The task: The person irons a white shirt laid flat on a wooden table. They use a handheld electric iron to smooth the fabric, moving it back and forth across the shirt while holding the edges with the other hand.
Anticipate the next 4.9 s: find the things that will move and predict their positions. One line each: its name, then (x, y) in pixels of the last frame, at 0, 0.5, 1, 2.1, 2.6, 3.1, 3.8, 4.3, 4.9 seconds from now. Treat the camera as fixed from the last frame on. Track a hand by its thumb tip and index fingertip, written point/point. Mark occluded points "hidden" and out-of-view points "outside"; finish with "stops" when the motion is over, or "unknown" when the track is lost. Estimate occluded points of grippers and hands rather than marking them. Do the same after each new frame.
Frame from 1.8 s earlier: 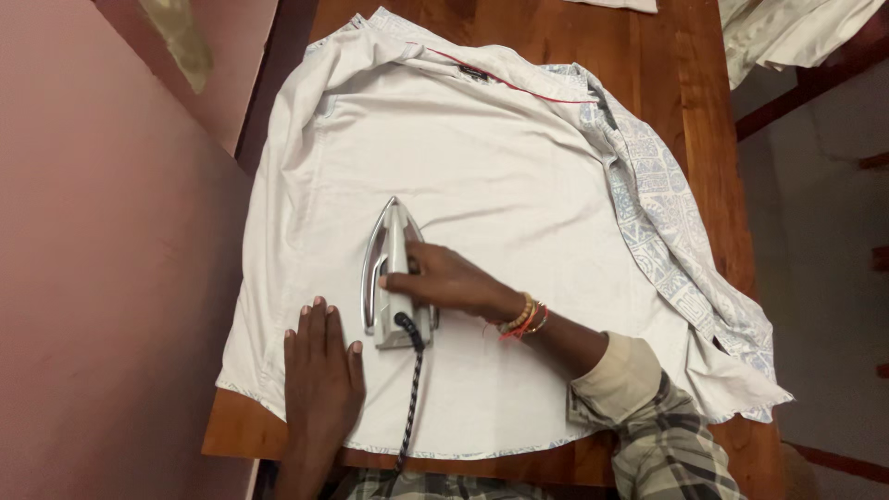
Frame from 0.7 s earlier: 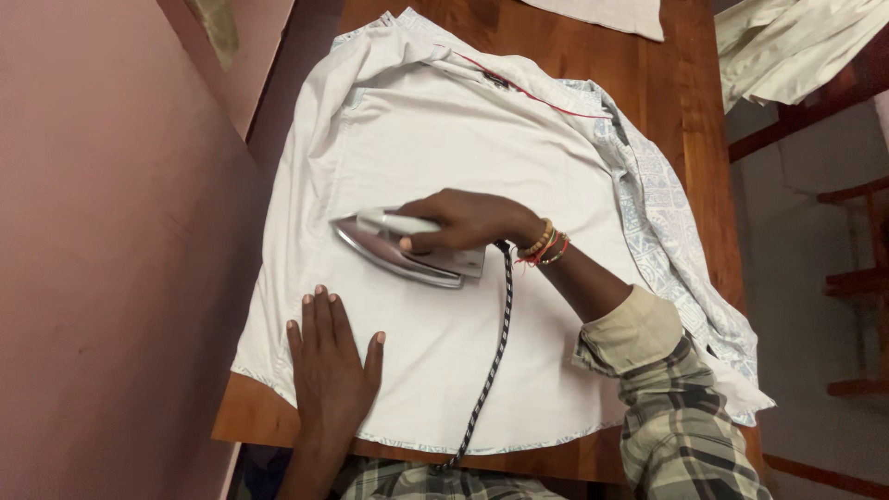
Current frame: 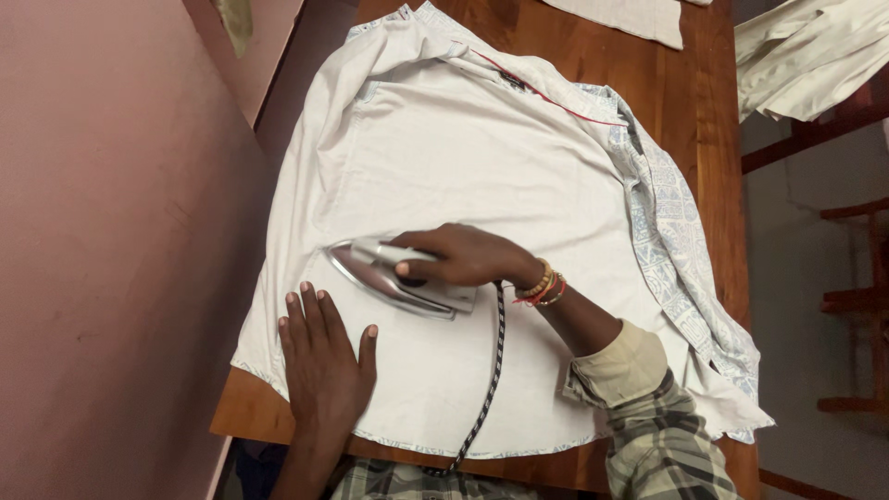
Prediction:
silver electric iron: (404, 275) (433, 216) (453, 160) (468, 179) (451, 172) (489, 170) (556, 184) (622, 188) (511, 214)
left hand: (372, 328)/(319, 293) (373, 327)/(321, 294) (375, 328)/(322, 294) (406, 104)/(398, 103) (416, 107)/(415, 93) stops
right hand: (398, 269)/(383, 244) (420, 189)/(423, 186) (443, 123)/(442, 130) (475, 146)/(469, 165) (455, 139)/(446, 137) (501, 136)/(492, 138) (576, 150)/(565, 151) (651, 156)/(638, 162) (528, 188)/(518, 178)

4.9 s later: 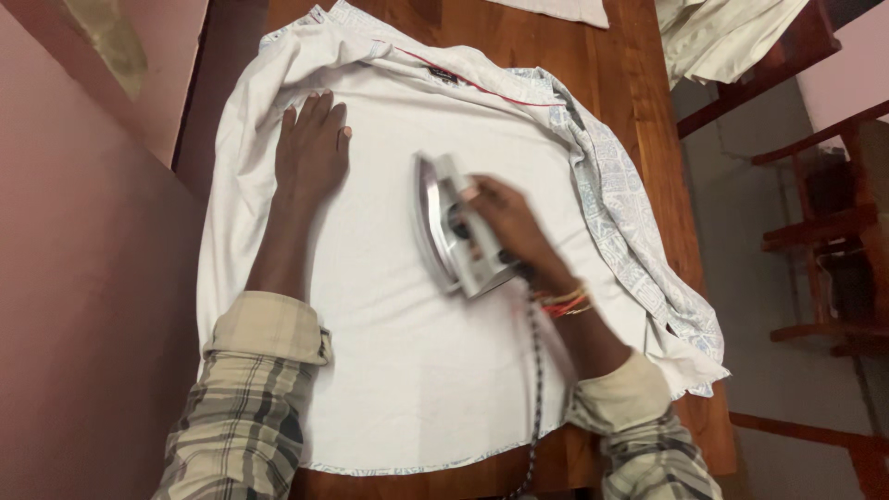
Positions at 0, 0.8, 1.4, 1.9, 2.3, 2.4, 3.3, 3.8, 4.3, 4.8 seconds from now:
silver electric iron: (461, 226) (429, 249) (498, 222) (573, 206) (529, 206) (476, 208) (463, 178) (533, 178) (529, 199) (395, 314)
right hand: (474, 198)/(463, 187) (430, 217)/(420, 215) (511, 189)/(500, 190) (597, 176)/(584, 182) (545, 176)/(533, 178) (482, 170)/(472, 169) (470, 137)/(461, 146) (553, 142)/(541, 150) (545, 166)/(533, 165) (391, 291)/(382, 278)

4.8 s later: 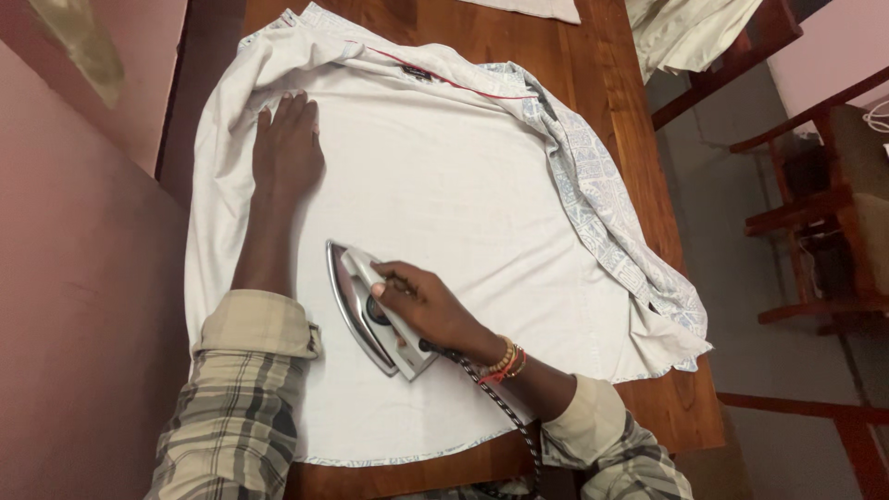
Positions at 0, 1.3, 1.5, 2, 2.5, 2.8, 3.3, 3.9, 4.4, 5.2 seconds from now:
silver electric iron: (379, 311) (579, 258) (594, 258) (428, 342) (393, 322) (442, 318) (525, 300) (582, 300) (388, 403) (479, 334)
left hand: (312, 128)/(312, 105) (314, 131)/(315, 108) (316, 129)/(317, 108) (315, 127)/(314, 105) (347, 143)/(330, 133) (354, 149)/(332, 124) stops
right hand: (374, 288)/(365, 276) (604, 232)/(590, 229) (620, 230)/(606, 232) (436, 327)/(424, 315) (396, 304)/(388, 291) (450, 297)/(439, 289) (542, 279)/(530, 277) (607, 281)/(595, 275) (386, 396)/(373, 383) (491, 317)/(479, 310)

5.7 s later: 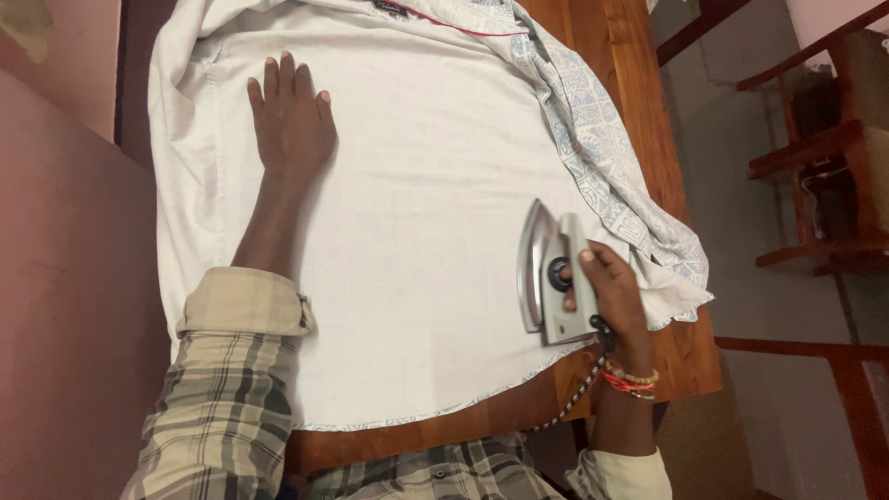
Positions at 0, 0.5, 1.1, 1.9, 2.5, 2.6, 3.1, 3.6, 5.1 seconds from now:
silver electric iron: (558, 275) (535, 249) (361, 219) (429, 177) (511, 165) (526, 168) (552, 152) (414, 167) (526, 119)
left hand: (324, 96)/(301, 67) (323, 95)/(303, 65) (300, 82)/(293, 57) (306, 88)/(294, 57) (310, 89)/(297, 58) (310, 90)/(297, 58) (307, 88)/(296, 57) (297, 80)/(290, 51) (300, 81)/(290, 51)
right hand: (585, 254)/(571, 246) (551, 227)/(540, 219) (348, 183)/(344, 185) (435, 134)/(425, 145) (531, 126)/(519, 134) (547, 128)/(535, 139) (578, 113)/(564, 127) (415, 128)/(405, 133) (550, 72)/(536, 89)

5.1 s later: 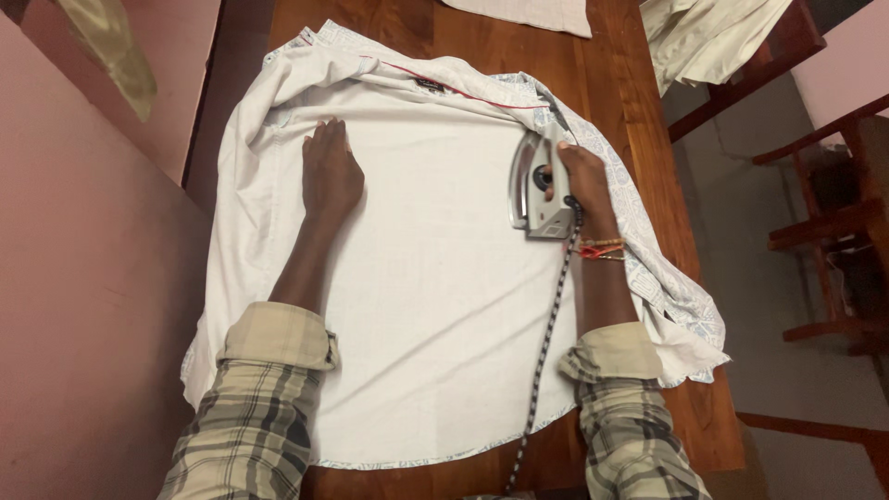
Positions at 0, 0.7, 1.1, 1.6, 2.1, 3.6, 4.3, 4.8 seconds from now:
silver electric iron: (542, 183) (423, 214) (366, 206) (416, 184) (487, 181) (412, 320) (404, 261) (461, 194)
left hand: (345, 146)/(339, 122) (330, 120)/(328, 105) (317, 120)/(323, 104) (336, 152)/(341, 120) (354, 150)/(343, 125) (355, 149)/(346, 124) (357, 146)/(357, 134) (357, 150)/(357, 138)
right hand: (563, 145)/(551, 158) (424, 177)/(415, 182) (353, 162)/(351, 174) (415, 143)/(410, 157) (498, 140)/(489, 155) (435, 345)/(393, 316) (418, 256)/(399, 223) (478, 181)/(470, 151)

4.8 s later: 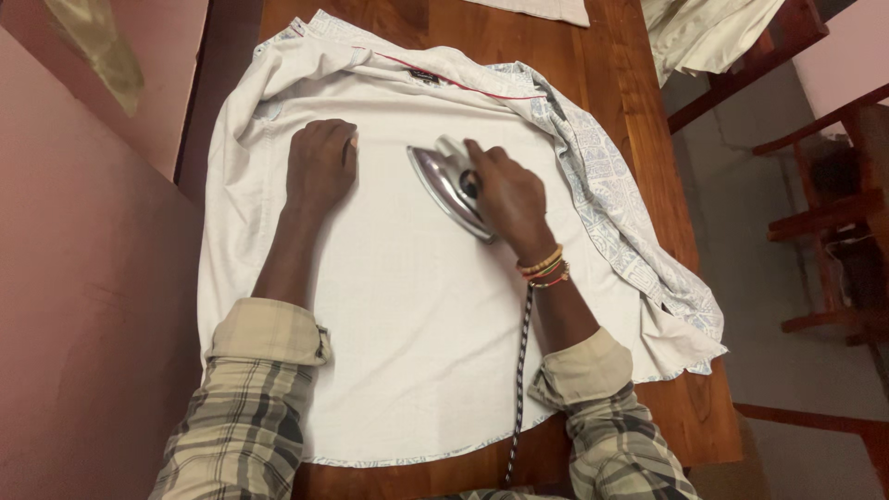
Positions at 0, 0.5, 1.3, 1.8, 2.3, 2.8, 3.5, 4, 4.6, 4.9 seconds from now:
silver electric iron: (458, 187) (545, 165) (425, 274) (398, 250) (496, 176) (498, 191) (396, 256) (423, 235) (461, 215) (486, 201)
left hand: (353, 143)/(353, 132) (354, 144)/(354, 131) (353, 142)/(353, 131) (355, 146)/(361, 132) (359, 146)/(360, 135) (375, 147)/(374, 134) (393, 161)/(394, 156) (370, 157)/(381, 139) stops
right hand: (476, 174)/(467, 143) (561, 151)/(571, 123) (438, 283)/(423, 254) (403, 248)/(391, 222) (506, 157)/(516, 132) (496, 173)/(509, 154) (398, 248)/(397, 231) (422, 218)/(438, 212) (467, 192)/(477, 189) (496, 174)/(504, 175)

